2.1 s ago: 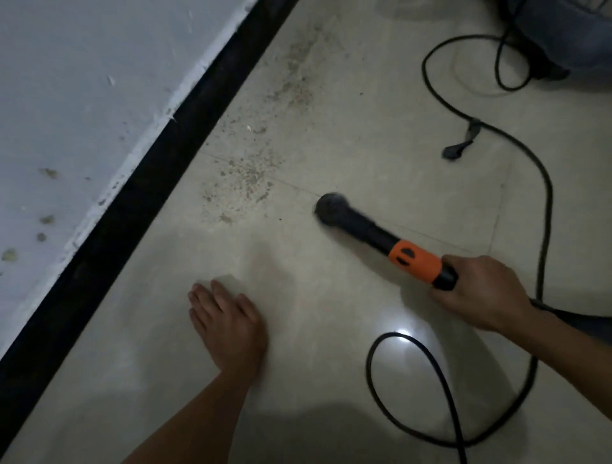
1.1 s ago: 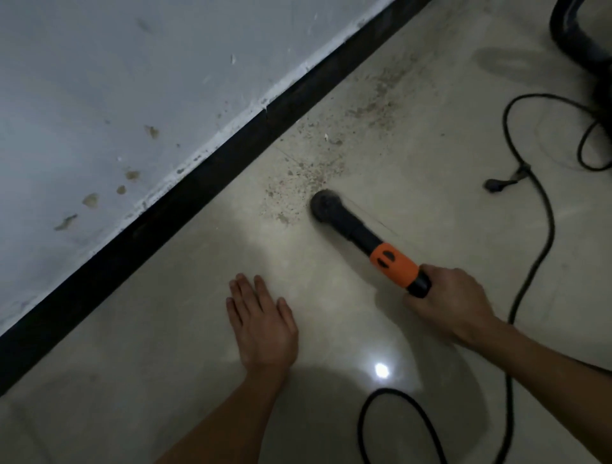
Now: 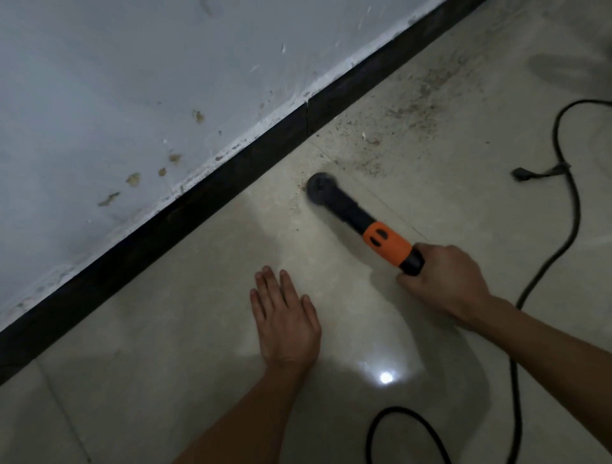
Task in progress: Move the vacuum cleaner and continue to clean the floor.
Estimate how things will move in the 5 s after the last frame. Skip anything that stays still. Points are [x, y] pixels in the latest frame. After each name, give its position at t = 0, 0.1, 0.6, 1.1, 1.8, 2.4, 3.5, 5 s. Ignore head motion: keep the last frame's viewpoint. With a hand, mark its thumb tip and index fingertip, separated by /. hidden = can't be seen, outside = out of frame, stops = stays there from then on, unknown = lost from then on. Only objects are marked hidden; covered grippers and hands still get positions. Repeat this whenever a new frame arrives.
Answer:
black and orange vacuum hose wand: [377, 236] [363, 239] [354, 191] [371, 197] [352, 236] [422, 243] [485, 242] [413, 198]
left hand: [301, 299]/[279, 277] [301, 298]/[279, 277] [301, 298]/[279, 277] [302, 297]/[279, 277] [285, 320]/[253, 295] [298, 293]/[286, 280] [347, 233]/[315, 210] [342, 235]/[318, 217]
right hand: [401, 276]/[415, 270] [391, 279]/[403, 273] [376, 230]/[387, 225] [392, 238]/[404, 234] [381, 273]/[390, 266] [442, 283]/[452, 279] [505, 289]/[520, 286] [436, 231]/[447, 218]

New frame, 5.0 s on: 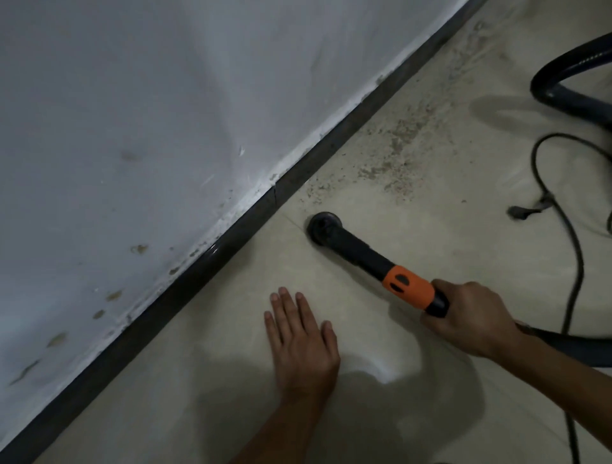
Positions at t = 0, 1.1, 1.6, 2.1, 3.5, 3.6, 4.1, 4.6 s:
black and orange vacuum hose wand: [397, 280] [353, 254] [417, 295] [557, 315] [472, 217] [458, 222] [445, 190] [413, 187]
left hand: [324, 326]/[296, 301] [323, 322]/[295, 299] [328, 323]/[296, 292] [373, 282]/[348, 259] [371, 266]/[339, 254] stops
right hand: [424, 319]/[436, 308] [385, 285]/[395, 274] [450, 334]/[459, 322] [587, 357]/[606, 362] [493, 250]/[508, 248] [482, 254]/[496, 250] [465, 224]/[478, 222] [438, 217]/[449, 214]

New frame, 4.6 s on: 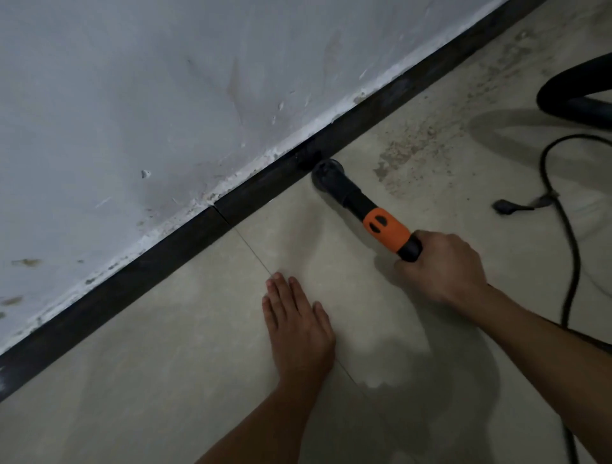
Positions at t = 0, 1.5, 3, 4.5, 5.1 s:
black and orange vacuum hose wand: [377, 222] [545, 292] [496, 227] [452, 167] [444, 209]
left hand: [316, 303]/[288, 279] [347, 224]/[321, 210] stops
right hand: [400, 261]/[413, 259] [542, 330]/[565, 341] [501, 262]/[522, 268] [459, 200]/[476, 208] [452, 244]/[478, 253]

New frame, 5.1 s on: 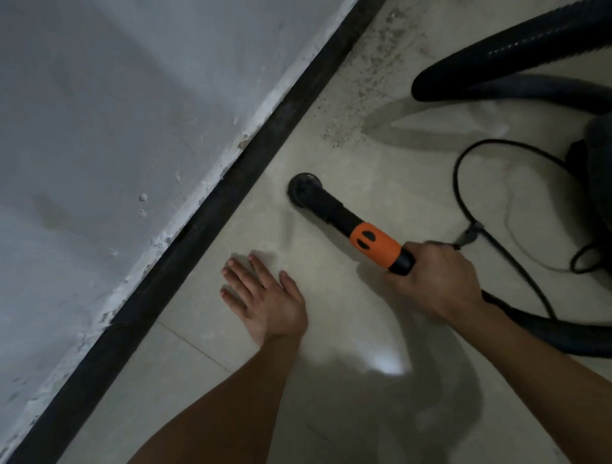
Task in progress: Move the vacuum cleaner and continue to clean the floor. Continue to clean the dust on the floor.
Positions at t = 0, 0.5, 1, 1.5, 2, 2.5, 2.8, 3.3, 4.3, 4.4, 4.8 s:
black and orange vacuum hose wand: [364, 237] [518, 261] [456, 218] [433, 189] [409, 178] [378, 164] [378, 132] [425, 251] hidden hidden hidden
gray canister vacuum cleaner: [598, 182] [598, 182] [598, 182] [598, 182] [598, 182] [598, 182] [598, 182] [598, 182] [598, 182] outside outside
left hand: [280, 275]/[246, 260] [295, 243]/[271, 227] [304, 233]/[273, 219] stops
right hand: [381, 272]/[407, 275] [522, 304]/[537, 307] [466, 261]/[486, 265] [443, 225]/[463, 230] [425, 211]/[441, 216] [397, 196]/[410, 198] [389, 167]/[401, 168] [444, 301]/[449, 279] unknown

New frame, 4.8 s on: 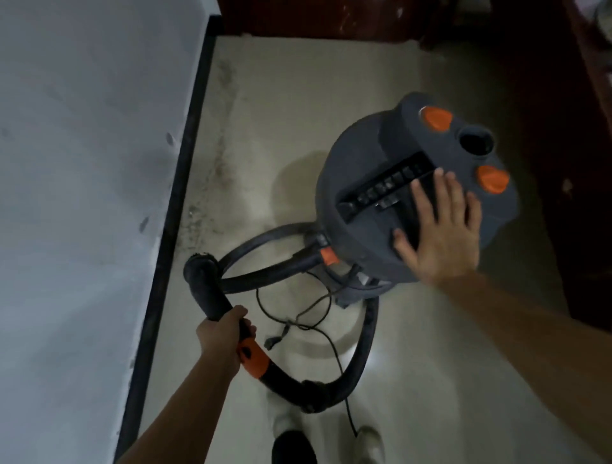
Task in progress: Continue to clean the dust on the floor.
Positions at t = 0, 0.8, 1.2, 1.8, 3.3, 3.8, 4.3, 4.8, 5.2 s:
black and orange vacuum hose wand: [248, 350] [316, 207] [310, 199] [235, 278] [233, 291] [222, 286] [208, 284] [215, 304] [201, 315]
gray canister vacuum cleaner: [406, 196] [474, 77] [470, 64] [354, 160] hidden hidden hidden hidden hidden
left hand: [246, 314]/[237, 317] [312, 182]/[306, 183] [303, 176]/[296, 176] [227, 257]/[225, 261] [196, 322]/[182, 317] [196, 322]/[182, 317] [195, 323]/[182, 317] [189, 360]/[180, 356] [185, 379]/[174, 378]
right hand: [397, 226]/[422, 180] [433, 51]/[462, 30] [426, 66]/[440, 40] [264, 288]/[262, 277] [247, 300]/[254, 294] [238, 293]/[243, 286] [226, 287]/[231, 281] [230, 309]/[238, 301] [219, 319]/[224, 311]

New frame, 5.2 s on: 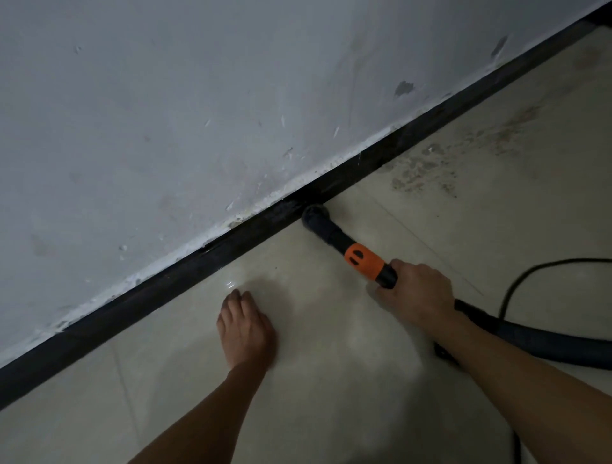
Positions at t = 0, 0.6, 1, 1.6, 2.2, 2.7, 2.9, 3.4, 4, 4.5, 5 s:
black and orange vacuum hose wand: [357, 255] [348, 294] [509, 291] [511, 256] [496, 225] [460, 239] [484, 211] [446, 214] [444, 200] [466, 177] [485, 187]
left hand: [256, 312]/[245, 298] [255, 314]/[247, 295] [365, 263]/[358, 250] [378, 220]/[361, 204] [380, 219]/[361, 203] stops
right hand: [374, 286]/[392, 283] [375, 325]/[389, 317] [523, 331]/[546, 337] [522, 289]/[544, 290] [517, 256]/[532, 252] [482, 267]/[501, 261] [499, 238]/[514, 233] [465, 241]/[480, 232] [462, 223]/[474, 217] [481, 201]/[492, 197] [497, 212]/[508, 209]

